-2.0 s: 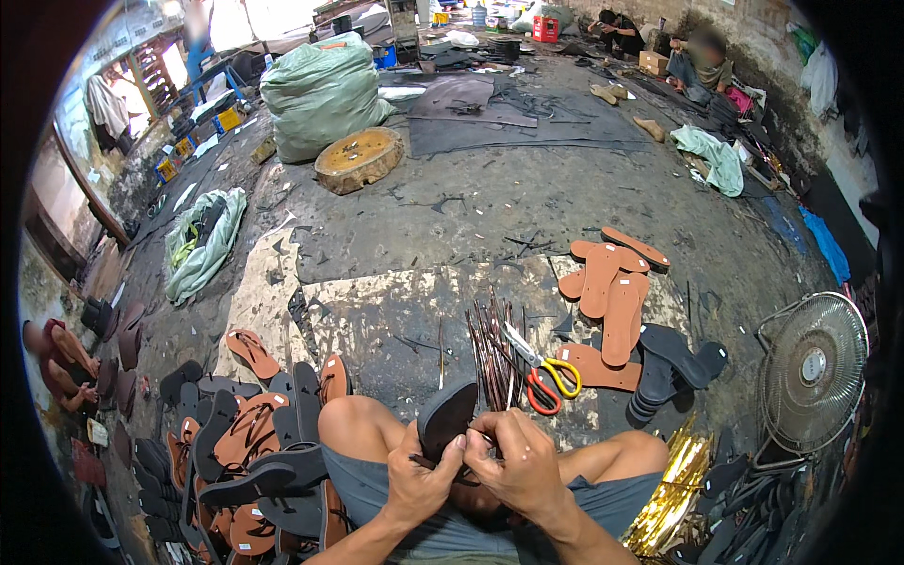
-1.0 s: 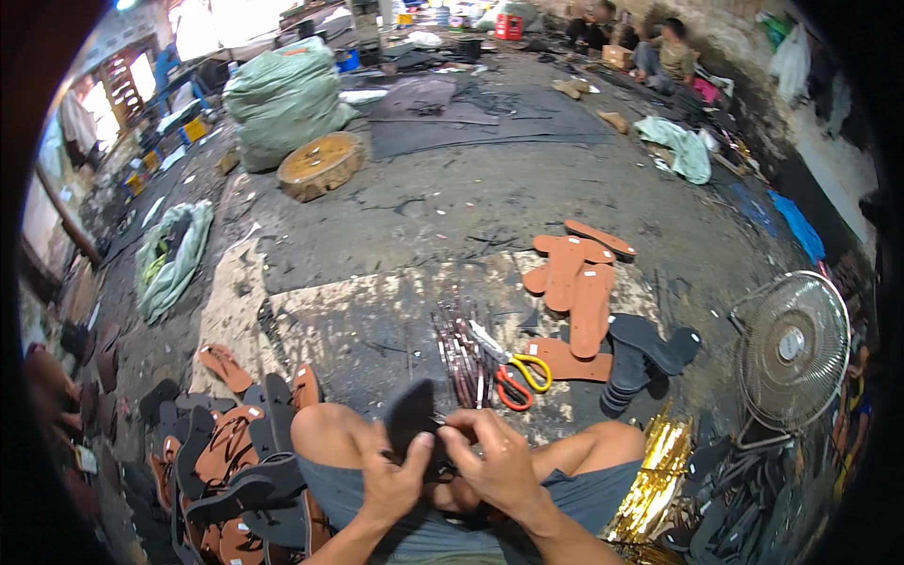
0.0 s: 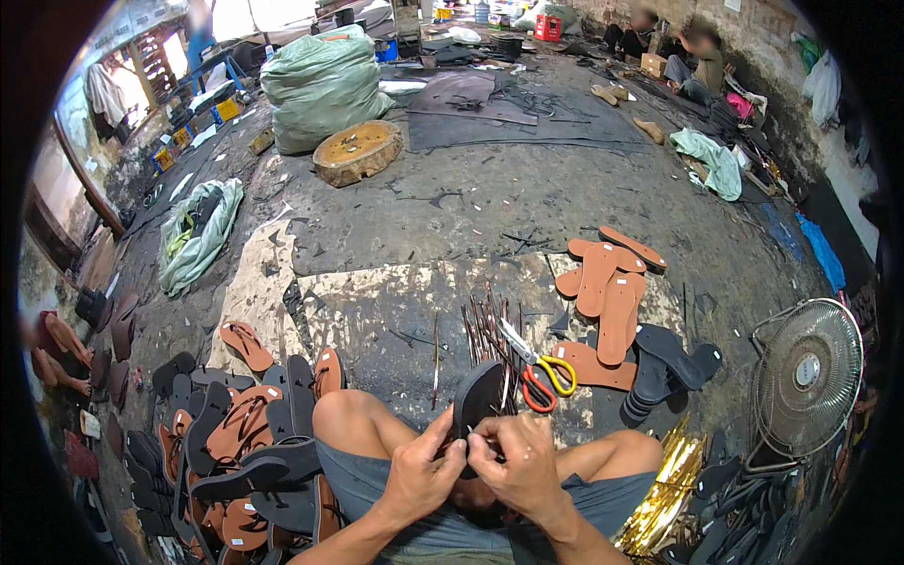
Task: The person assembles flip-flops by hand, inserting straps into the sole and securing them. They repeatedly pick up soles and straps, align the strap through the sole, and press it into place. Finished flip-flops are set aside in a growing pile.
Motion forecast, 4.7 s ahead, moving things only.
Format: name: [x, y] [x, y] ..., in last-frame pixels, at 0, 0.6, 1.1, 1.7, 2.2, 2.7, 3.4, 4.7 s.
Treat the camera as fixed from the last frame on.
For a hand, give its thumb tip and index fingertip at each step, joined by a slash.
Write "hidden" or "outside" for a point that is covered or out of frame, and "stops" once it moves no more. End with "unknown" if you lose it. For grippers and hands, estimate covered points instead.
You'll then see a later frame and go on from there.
black flip-flop with dark strap: [476, 410] [440, 388] [422, 443] hidden hidden hidden hidden hidden
brown flip-flop sole: [619, 316] [619, 316] [619, 316] [623, 314] [342, 463] [387, 493] stops
dark glossy flip-flop strap: hidden hidden hidden hidden hidden [427, 393] [389, 392] hidden
left hand: [461, 447]/[452, 405] [416, 410]/[410, 386] [360, 438]/[363, 423] [215, 408]/[213, 379] [322, 450]/[300, 408] [412, 394]/[411, 368] [337, 380]/[347, 375] [389, 478]/[363, 434]
right hand: [475, 440]/[485, 435] [499, 419]/[514, 395] [486, 417]/[488, 408] [605, 337]/[624, 332] [469, 345]/[476, 340] [447, 407]/[442, 399] [441, 324]/[443, 318] outside

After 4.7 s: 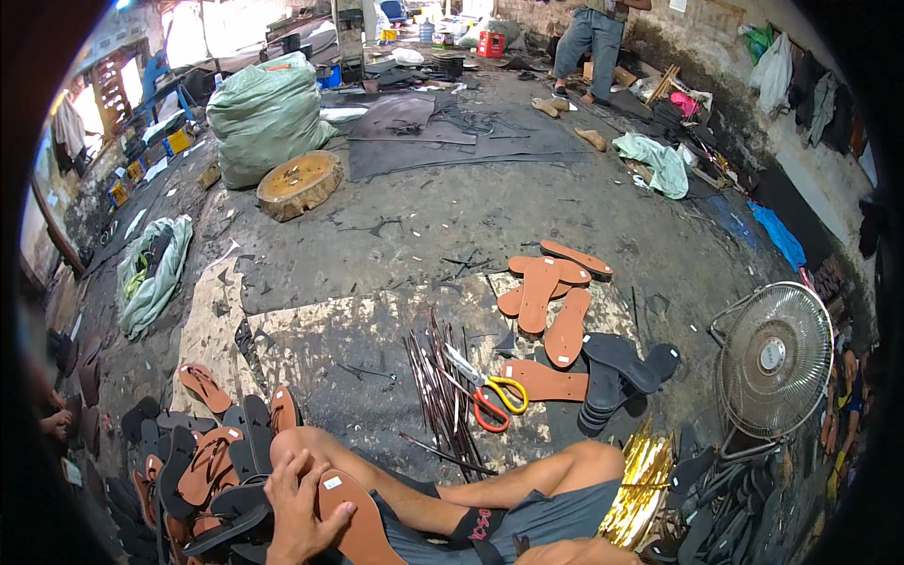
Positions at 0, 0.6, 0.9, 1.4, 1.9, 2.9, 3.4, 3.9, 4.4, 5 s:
brown flip-flop sole: [356, 523] [394, 480] [396, 473] [412, 455] [386, 391] [425, 431] [372, 437] [395, 457] [402, 447] [417, 446]
dark glossy flip-flop strap: hidden [409, 472] [410, 477] [431, 452] [412, 464] [377, 485] [396, 468] [415, 479] [414, 479] [433, 462]
left hand: [350, 510]/[319, 469] [380, 480]/[374, 456] [389, 481]/[375, 452] [413, 476]/[399, 424] [352, 418]/[330, 414] [324, 423]/[337, 397] [359, 416]/[352, 392] [405, 463]/[402, 446] [421, 464]/[390, 418] [412, 471]/[411, 444]
right hand: outside [405, 493]/[408, 476] [402, 495]/[411, 484] [419, 462]/[425, 451] [387, 475]/[392, 476] [451, 456]/[429, 442] [477, 436]/[508, 423] [420, 454]/[432, 447] [425, 454]/[431, 441] [427, 471]/[433, 463]

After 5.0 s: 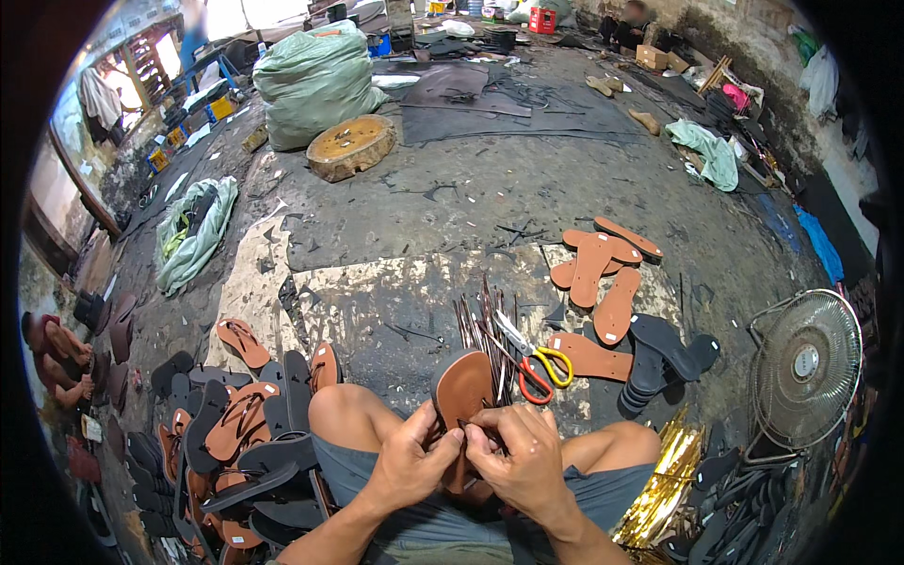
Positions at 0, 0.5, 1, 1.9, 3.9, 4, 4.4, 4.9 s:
brown flip-flop sole: [463, 410] [468, 407] [456, 404] [215, 476] stops
brown flip-flop sole: [589, 357] [589, 357] [589, 357] [402, 417] [390, 510] stops
dark glossy flip-flop strap: [477, 428] [484, 427] [384, 461] [208, 487] stops
left hand: [460, 434]/[462, 406] [458, 436]/[455, 398] [446, 444]/[442, 415] [374, 396]/[347, 348] [439, 396]/[442, 381] [439, 397]/[441, 378] [441, 419]/[440, 382] [398, 412]/[380, 373]
right hand: [475, 435]/[482, 427] [472, 429]/[481, 423] [449, 433]/[458, 427] [447, 386]/[447, 383] [488, 400]/[488, 380] [488, 403]/[487, 385] [466, 429]/[469, 409] [469, 443]/[478, 424]

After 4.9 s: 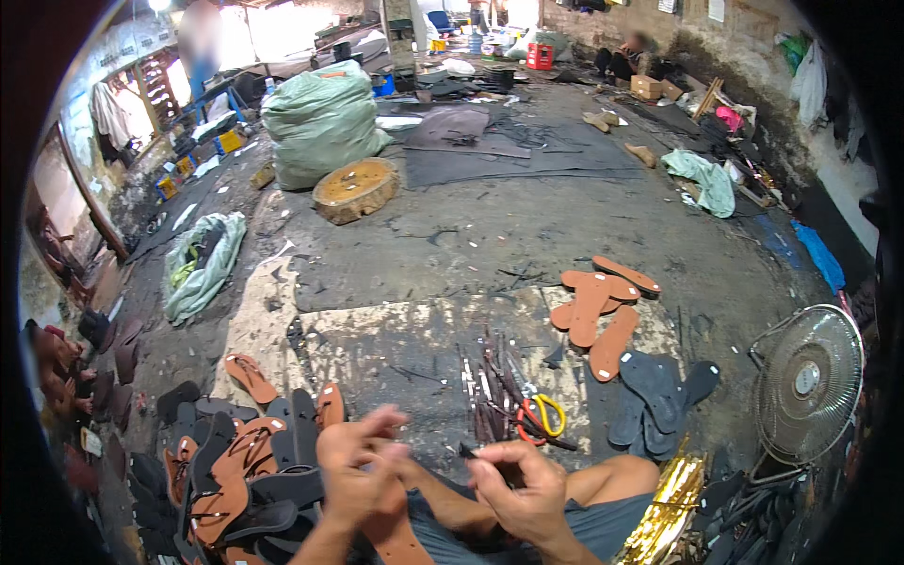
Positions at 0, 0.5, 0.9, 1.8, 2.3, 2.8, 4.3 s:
brown flip-flop sole: [394, 534] [404, 528] [444, 476] [453, 458] [467, 457] [492, 432] [439, 450]
dark glossy flip-flop strap: [472, 453] hidden hidden [477, 459] [500, 460] [515, 456] [451, 479]
left hand: [402, 450]/[385, 413] [389, 515]/[375, 488] [427, 472]/[422, 445] [452, 482]/[454, 432] [454, 461]/[456, 421] [432, 452]/[417, 419] [446, 448]/[446, 437]
right hand: [467, 478]/[477, 460] outside [490, 561]/[486, 550] [476, 463]/[480, 457] [483, 464]/[493, 446] [510, 444]/[499, 443] [476, 449]/[481, 439]

